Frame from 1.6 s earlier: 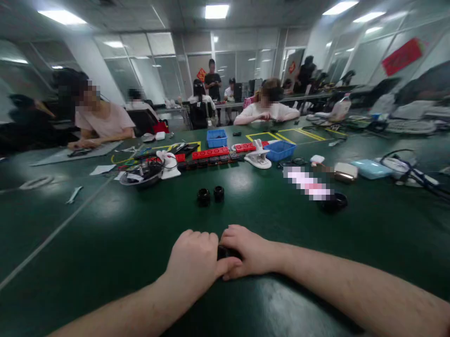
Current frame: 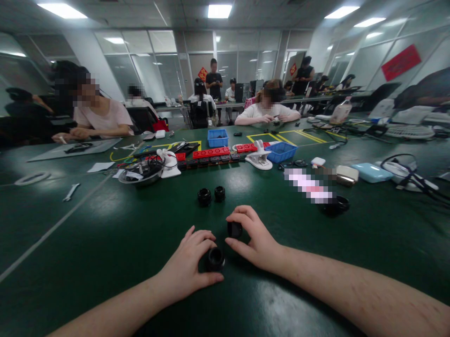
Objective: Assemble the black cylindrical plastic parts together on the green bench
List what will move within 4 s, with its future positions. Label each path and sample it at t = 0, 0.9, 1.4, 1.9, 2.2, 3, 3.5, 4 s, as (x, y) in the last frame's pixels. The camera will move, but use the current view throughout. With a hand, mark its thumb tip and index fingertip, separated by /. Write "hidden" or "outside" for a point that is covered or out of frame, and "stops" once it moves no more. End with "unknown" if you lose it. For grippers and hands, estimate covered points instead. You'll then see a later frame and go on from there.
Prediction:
black threaded plastic cylinder: (215, 259) (209, 248) (209, 248) (210, 247) (210, 247) (211, 248) (210, 247) (212, 232)
black plastic ring nut: (234, 229) (233, 233) (234, 238) (232, 243) (233, 244) (236, 240) hidden hidden
left hand: (219, 277)/(217, 254) (216, 260)/(211, 244) (216, 260)/(211, 244) (216, 261)/(211, 245) (216, 260)/(211, 244) (216, 262)/(214, 228) (217, 267)/(210, 226) (218, 266)/(208, 226)
right hand: (230, 239)/(228, 221) (226, 241)/(232, 240) (230, 246)/(230, 241) (228, 252)/(230, 249) (232, 252)/(231, 248) (225, 242)/(227, 242) (208, 265)/(204, 235) (212, 239)/(208, 228)

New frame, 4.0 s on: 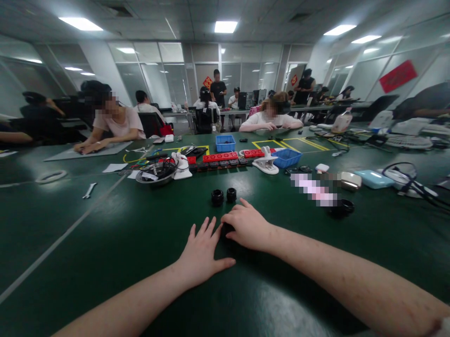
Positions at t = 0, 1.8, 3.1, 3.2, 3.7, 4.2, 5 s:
black threaded plastic cylinder: (228, 230) hidden (356, 210) stops
black plastic ring nut: hidden (248, 242) (248, 242) (248, 242) (248, 242) (250, 243) (252, 234)

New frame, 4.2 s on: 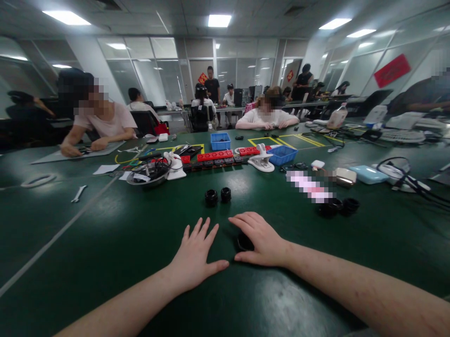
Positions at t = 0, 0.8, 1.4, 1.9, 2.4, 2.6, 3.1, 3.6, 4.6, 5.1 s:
black plastic ring nut: (245, 242) (247, 233) (349, 248) (381, 214) (371, 200) (364, 201) (353, 202) stops
right hand: (235, 262)/(229, 221) (244, 243)/(240, 228) (339, 251)/(338, 238) (372, 210)/(381, 209) (367, 199)/(382, 193) (359, 202)/(371, 195) (348, 206)/(352, 196) (372, 199)/(386, 192) (385, 199)/(388, 193) (381, 199)/(385, 195)

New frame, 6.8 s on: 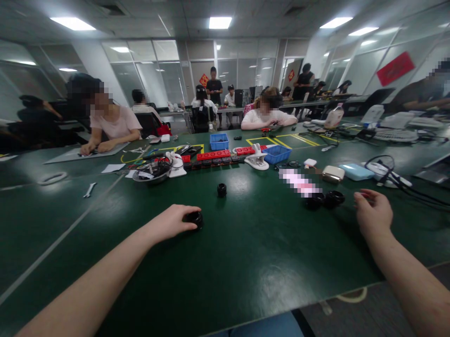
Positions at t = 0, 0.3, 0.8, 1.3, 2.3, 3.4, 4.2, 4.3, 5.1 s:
black cylindrical fitting with nut: (195, 221) (207, 244) (223, 248) (234, 236) (234, 237) (233, 236) (230, 233) (230, 233) (226, 237)
left hand: (195, 226)/(202, 210) (207, 255)/(217, 232) (224, 264)/(233, 242) (238, 247)/(238, 229) (237, 247)/(236, 227) (238, 248)/(236, 227) (238, 255)/(234, 227) (238, 252)/(235, 225) (235, 257)/(240, 227)
right hand: (355, 193)/(359, 191) (342, 192)/(347, 185) (238, 232)/(231, 222) (238, 213)/(235, 209) (237, 216)/(234, 219) (237, 219)/(234, 222) (230, 235)/(228, 216) (227, 239)/(225, 220) (237, 247)/(228, 254)

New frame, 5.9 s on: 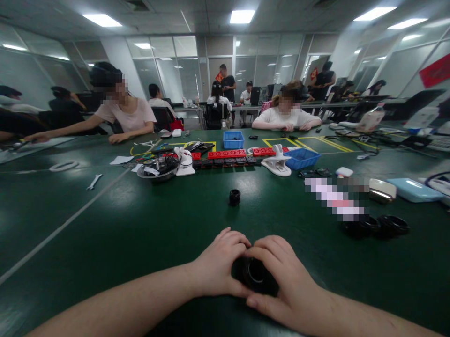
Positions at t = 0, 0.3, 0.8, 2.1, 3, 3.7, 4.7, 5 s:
left hand: (252, 296)/(257, 258) (253, 297)/(255, 258) (252, 297)/(249, 268) (249, 293)/(255, 258) (252, 296)/(257, 260) (251, 299)/(255, 261) (252, 300)/(250, 267) (251, 300)/(251, 264)
right hand: (248, 300)/(244, 258) (249, 282)/(244, 264) (264, 293)/(241, 289) (262, 292)/(238, 271) (268, 299)/(250, 295) (252, 286)/(244, 266) (276, 303)/(260, 297) (252, 293)/(252, 246)

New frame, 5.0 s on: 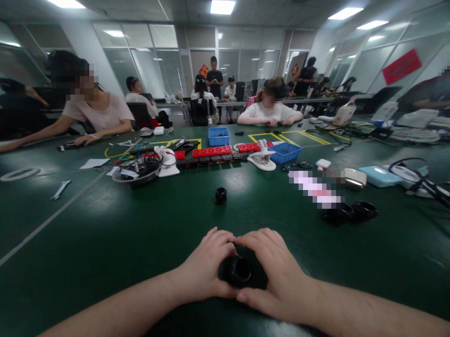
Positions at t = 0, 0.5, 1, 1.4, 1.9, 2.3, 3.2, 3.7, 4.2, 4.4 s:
left hand: (239, 299)/(238, 263) (237, 298)/(242, 254) (240, 298)/(245, 260) (239, 301)/(245, 262) (239, 299)/(242, 262) (238, 300)/(245, 257) (236, 295)/(234, 269) (238, 296)/(236, 260) (240, 293)/(238, 254) (239, 297)/(239, 263)
right hand: (236, 295)/(236, 245) (238, 288)/(229, 262) (252, 297)/(226, 283) (254, 314)/(235, 313) (252, 300)/(238, 250) (241, 288)/(233, 268) (254, 323)/(233, 315) (231, 290)/(234, 254) (246, 282)/(222, 265) (249, 292)/(227, 292)

